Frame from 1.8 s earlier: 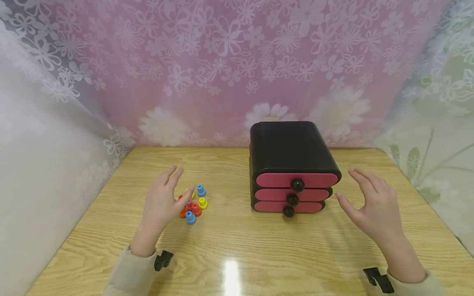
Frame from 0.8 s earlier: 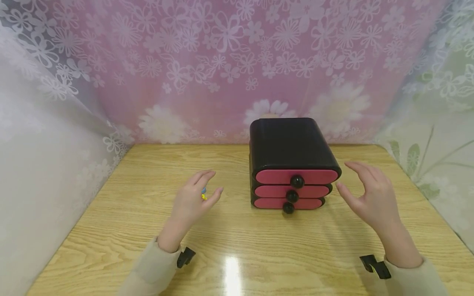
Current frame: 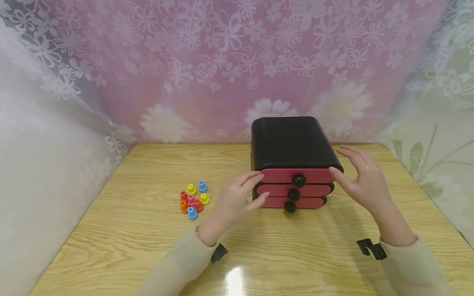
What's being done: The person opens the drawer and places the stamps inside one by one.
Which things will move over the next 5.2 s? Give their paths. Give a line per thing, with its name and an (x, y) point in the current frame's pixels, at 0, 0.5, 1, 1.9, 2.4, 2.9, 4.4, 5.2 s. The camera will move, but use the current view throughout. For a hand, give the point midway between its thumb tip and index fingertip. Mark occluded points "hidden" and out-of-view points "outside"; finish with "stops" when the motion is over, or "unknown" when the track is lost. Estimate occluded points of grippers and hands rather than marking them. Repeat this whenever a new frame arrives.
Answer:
pink drawer with black knob: (299, 175) (299, 175) (299, 174) (299, 174) (300, 174) (302, 183) (308, 213) (308, 215)
left hand: (271, 185) (295, 188) (305, 186) (307, 182) (306, 182) (310, 192) (317, 231) (315, 233)
right hand: (336, 160) (331, 153) (325, 149) (321, 151) stops

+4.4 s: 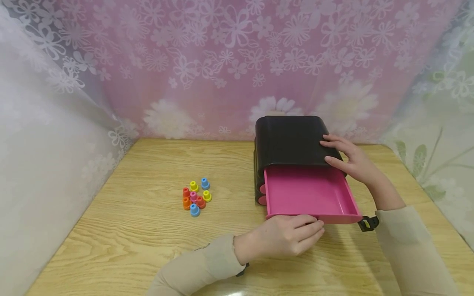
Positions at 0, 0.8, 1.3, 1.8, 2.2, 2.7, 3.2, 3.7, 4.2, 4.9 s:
left hand: (324, 231) (321, 233) (308, 227) (257, 198) (223, 187) (198, 187) (193, 193) (193, 197) (194, 202) (193, 198)

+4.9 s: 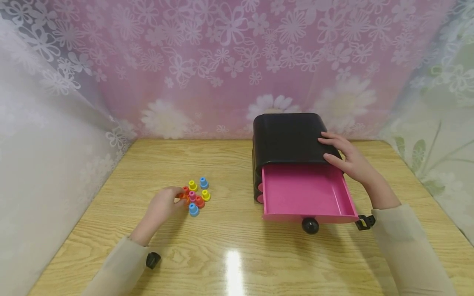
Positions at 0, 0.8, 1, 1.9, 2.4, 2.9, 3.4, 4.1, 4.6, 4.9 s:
orange stamp: (185, 201) (206, 186) (216, 182) (258, 176) (281, 179) (299, 184) (310, 189) (314, 195) stops
left hand: (191, 197) (215, 182) (225, 179) (266, 175) (290, 180) (309, 185) (318, 190) (322, 197) stops

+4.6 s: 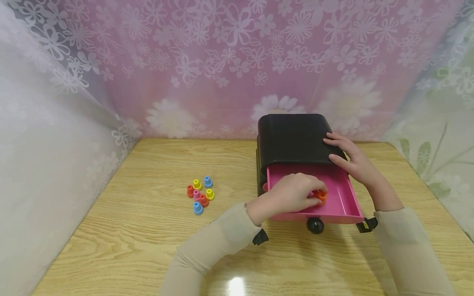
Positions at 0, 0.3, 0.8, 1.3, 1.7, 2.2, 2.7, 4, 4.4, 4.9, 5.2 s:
left hand: (327, 199) (327, 199) (321, 192) (307, 187) (285, 185) (253, 185) (222, 190) (203, 202) (204, 207) (204, 208) (208, 205)

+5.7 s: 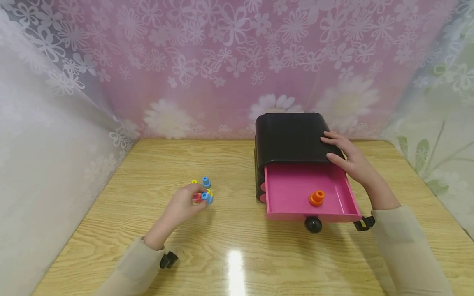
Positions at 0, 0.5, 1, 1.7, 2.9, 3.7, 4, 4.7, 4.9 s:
light blue stamp: (207, 198) (214, 196) (228, 188) (255, 181) (288, 193) (288, 195) (288, 195) (284, 194) (284, 194)
left hand: (213, 198) (222, 193) (234, 186) (262, 179) (296, 192) (295, 194) (296, 191) (323, 219) (324, 232)

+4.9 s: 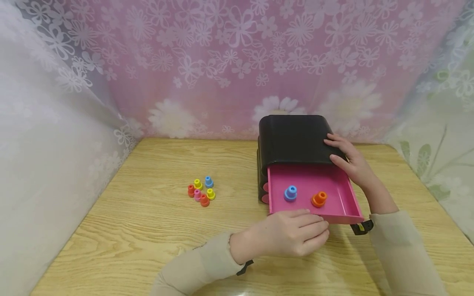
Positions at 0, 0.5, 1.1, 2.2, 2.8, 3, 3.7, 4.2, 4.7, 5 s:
pink drawer with black knob: (316, 213) (316, 213) (316, 213) (315, 197) (312, 184) (311, 180) (309, 173) (309, 170) stops
left hand: (327, 232) (327, 237) (325, 234) (324, 214) (321, 200) (319, 195) (314, 187) stops

